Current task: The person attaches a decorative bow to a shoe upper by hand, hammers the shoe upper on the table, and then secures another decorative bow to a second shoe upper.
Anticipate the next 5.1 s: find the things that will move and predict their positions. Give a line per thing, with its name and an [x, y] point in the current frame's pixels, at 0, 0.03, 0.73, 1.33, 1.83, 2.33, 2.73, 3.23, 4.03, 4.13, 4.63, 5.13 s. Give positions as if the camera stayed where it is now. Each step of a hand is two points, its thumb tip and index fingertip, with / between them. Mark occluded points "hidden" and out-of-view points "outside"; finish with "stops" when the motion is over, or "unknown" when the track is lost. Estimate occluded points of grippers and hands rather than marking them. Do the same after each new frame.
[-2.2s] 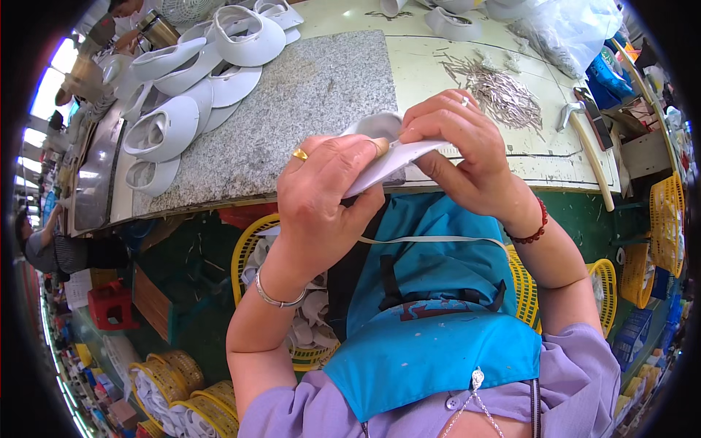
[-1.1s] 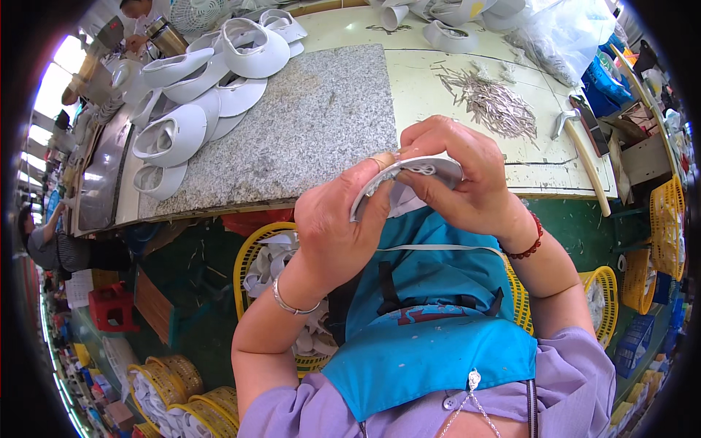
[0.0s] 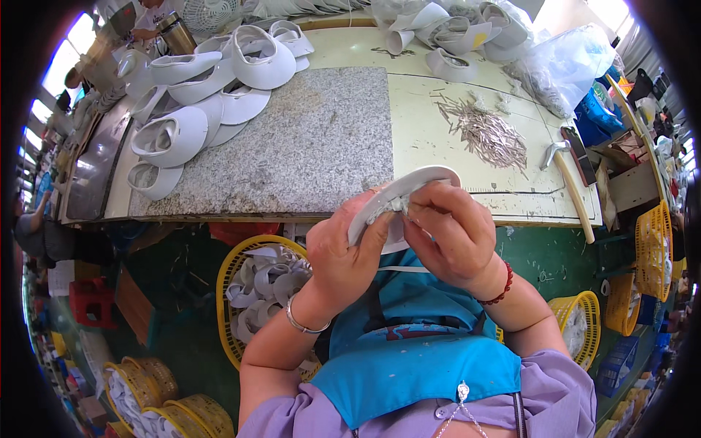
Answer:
white shoe upper: [396, 201] [397, 202] [406, 205] [411, 219] [425, 199] [352, 164] [350, 167] [347, 164] stops
white decorative bow: [394, 205] [393, 205] [395, 209] [419, 200] [443, 191] hidden hidden hidden hidden hidden hidden hidden
left hand: [389, 212]/[382, 191] [389, 212]/[381, 190] [394, 218]/[391, 191] [397, 227]/[400, 199] [401, 198]/[406, 172] [351, 221]/[351, 189] [355, 217]/[348, 185] [359, 217]/[346, 186] [357, 216]/[334, 181] [360, 217]/[336, 180] [362, 214]/[341, 179] [347, 217]/[335, 179]
right hand: [408, 215]/[413, 206] [408, 216]/[413, 208] [410, 218]/[420, 215] [420, 213]/[431, 205] [421, 188]/[453, 144] [385, 201]/[369, 184] [392, 219]/[372, 196] [386, 219]/[366, 192] [383, 230]/[359, 192] [382, 230]/[359, 193] [373, 220]/[356, 195] [503, 183]/[508, 153]

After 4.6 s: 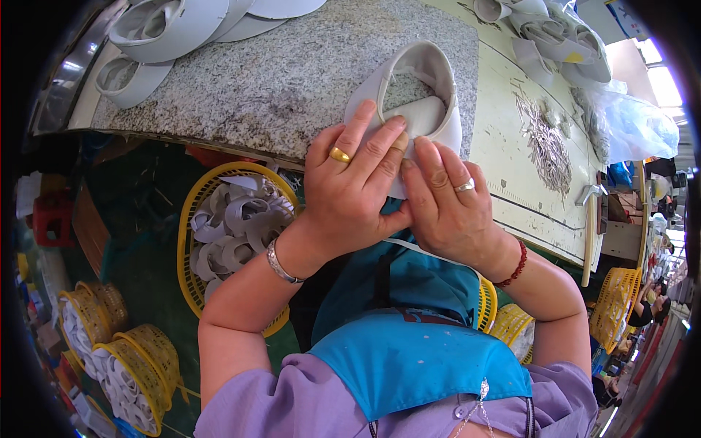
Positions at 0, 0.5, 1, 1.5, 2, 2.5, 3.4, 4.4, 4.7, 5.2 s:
white shoe upper: [410, 113] [408, 118] [407, 118] [406, 116] [409, 111] [409, 109] [405, 106] [401, 104] stops
hammer with wooden handle: [590, 223] [590, 223] [589, 217] [565, 191] [490, 176] [493, 172] [493, 151] [507, 152] [477, 149] [488, 148]
left hand: [413, 190]/[398, 137] [389, 185]/[393, 135] [389, 183]/[398, 138] [400, 189]/[398, 140] [392, 159]/[396, 134] [393, 159]/[399, 132] [397, 159]/[397, 132] [398, 154]/[396, 128] [399, 153]/[398, 127] unknown
right hand: [416, 197]/[411, 163] [543, 202]/[561, 180] [585, 227]/[591, 224] [554, 219]/[536, 221] [492, 211]/[481, 217] [495, 202]/[491, 208] [499, 185]/[513, 190] [503, 191]/[504, 198] [479, 190]/[487, 197] [493, 188]/[493, 191]

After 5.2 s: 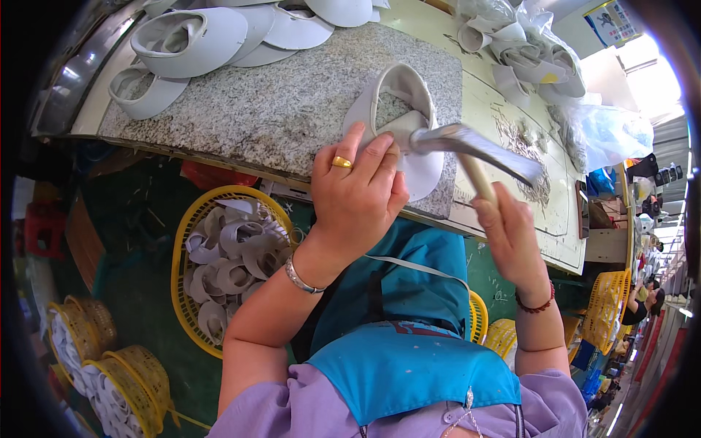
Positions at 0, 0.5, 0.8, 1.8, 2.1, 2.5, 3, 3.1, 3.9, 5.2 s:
white shoe upper: [397, 128] [397, 129] [400, 128] [405, 126] [405, 125] [406, 123] [404, 122] [404, 124] [407, 122] [410, 119]
hammer with wooden handle: [473, 168] [464, 175] [463, 183] [466, 167] [464, 185] [457, 150] [469, 160] [467, 164] [468, 164] [455, 132]
right hand: [478, 203]/[479, 206] [464, 205]/[473, 209] [461, 209]/[472, 210] [470, 197]/[477, 208] [467, 210]/[480, 210] [469, 188]/[490, 195] [475, 193]/[481, 206] [474, 195]/[481, 206] [478, 193]/[490, 199] [470, 168]/[484, 171]

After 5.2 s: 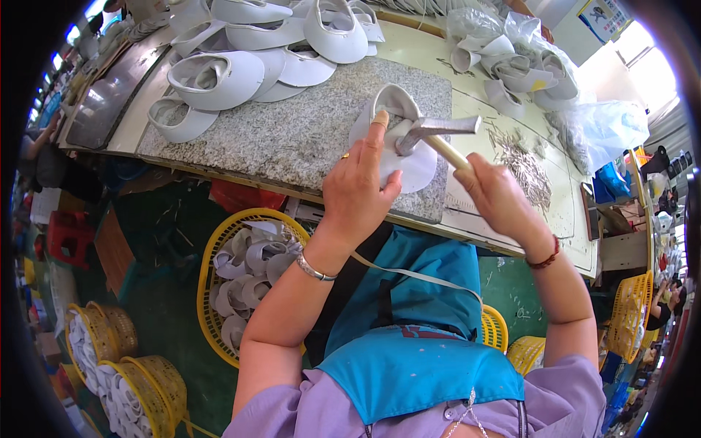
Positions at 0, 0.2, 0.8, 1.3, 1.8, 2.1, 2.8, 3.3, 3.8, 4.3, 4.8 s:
white shoe upper: [396, 138] [392, 138] [395, 136] [396, 134] [413, 179] [381, 87] [369, 18] [382, 23] stops
hammer with wooden handle: [441, 146] [475, 123] [455, 132] [522, 157] [568, 215] [561, 209] [557, 222] stops
white shoe upper: [504, 99] [504, 99] [504, 99] [504, 99] [504, 99] [504, 99] [504, 99] [504, 87] [446, 116] [437, 111] [437, 111]
left hand: [392, 175]/[377, 112] [388, 177]/[373, 115] [392, 175]/[376, 111] [395, 185]/[397, 150] [386, 213]/[404, 190] [352, 93]/[353, 73] [380, 46]/[388, 33] [481, 92]/[479, 83] [438, 156]/[441, 129] [505, 143]/[491, 129] [517, 138]/[511, 129]
right hand: [458, 176]/[473, 178] [478, 161]/[489, 167] [466, 164]/[477, 176] [521, 187]/[515, 195] [563, 224]/[564, 233] [559, 223]/[564, 225] [556, 226]/[561, 227] [554, 228]/[561, 227] [555, 228]/[563, 220] [520, 200]/[526, 195] [522, 187]/[522, 190]

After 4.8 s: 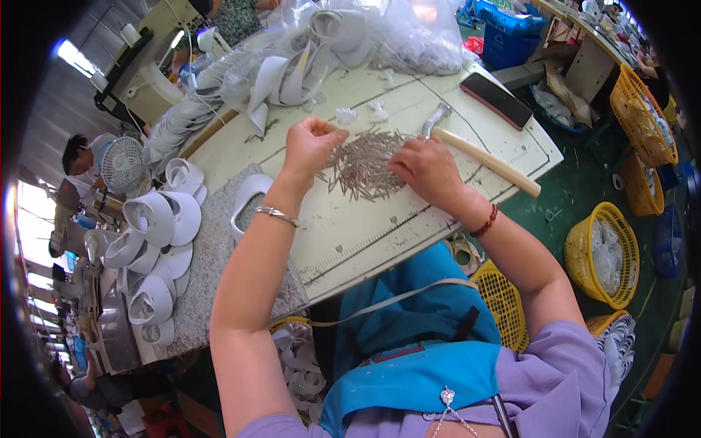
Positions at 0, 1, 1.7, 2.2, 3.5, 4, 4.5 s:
white decorative bow: [332, 127] [345, 196] [349, 202] [357, 216] [354, 232] stops
left hand: [346, 134]/[337, 131] [341, 197]/[349, 191] [342, 201]/[353, 192] [354, 213]/[365, 208] [341, 232]/[358, 229] [351, 234]/[364, 222] [357, 242]/[350, 220]
right hand: [393, 168]/[397, 169] [367, 203]/[366, 196] [371, 208]/[371, 203] [379, 217]/[378, 214] [372, 226]/[378, 216] [365, 225]/[367, 213] [363, 236]/[360, 215]

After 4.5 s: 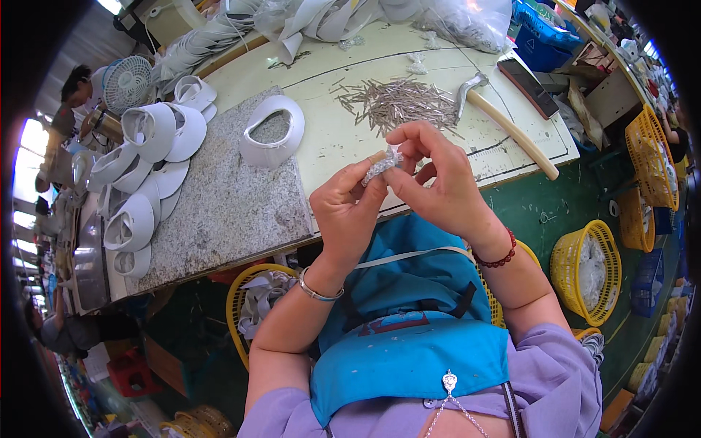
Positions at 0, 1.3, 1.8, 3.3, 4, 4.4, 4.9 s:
white shoe upper: [272, 131] [277, 133] [333, 161] [352, 182] [350, 187] [354, 198] [358, 198]
white decorative bow: [382, 165] [378, 174] [327, 179] [368, 208] [369, 207] [378, 223] [378, 208]
left hand: [382, 176]/[379, 152] [287, 113]/[276, 102] [281, 160]/[315, 145] [350, 213]/[347, 183] [348, 206]/[349, 189] [363, 225]/[363, 209] [360, 218]/[356, 203]
right hand: [394, 167]/[395, 145] [384, 164]/[389, 163] [340, 165]/[350, 154] [366, 178]/[360, 188] [383, 202]/[372, 188] [386, 209]/[376, 206] [376, 222]/[377, 196]

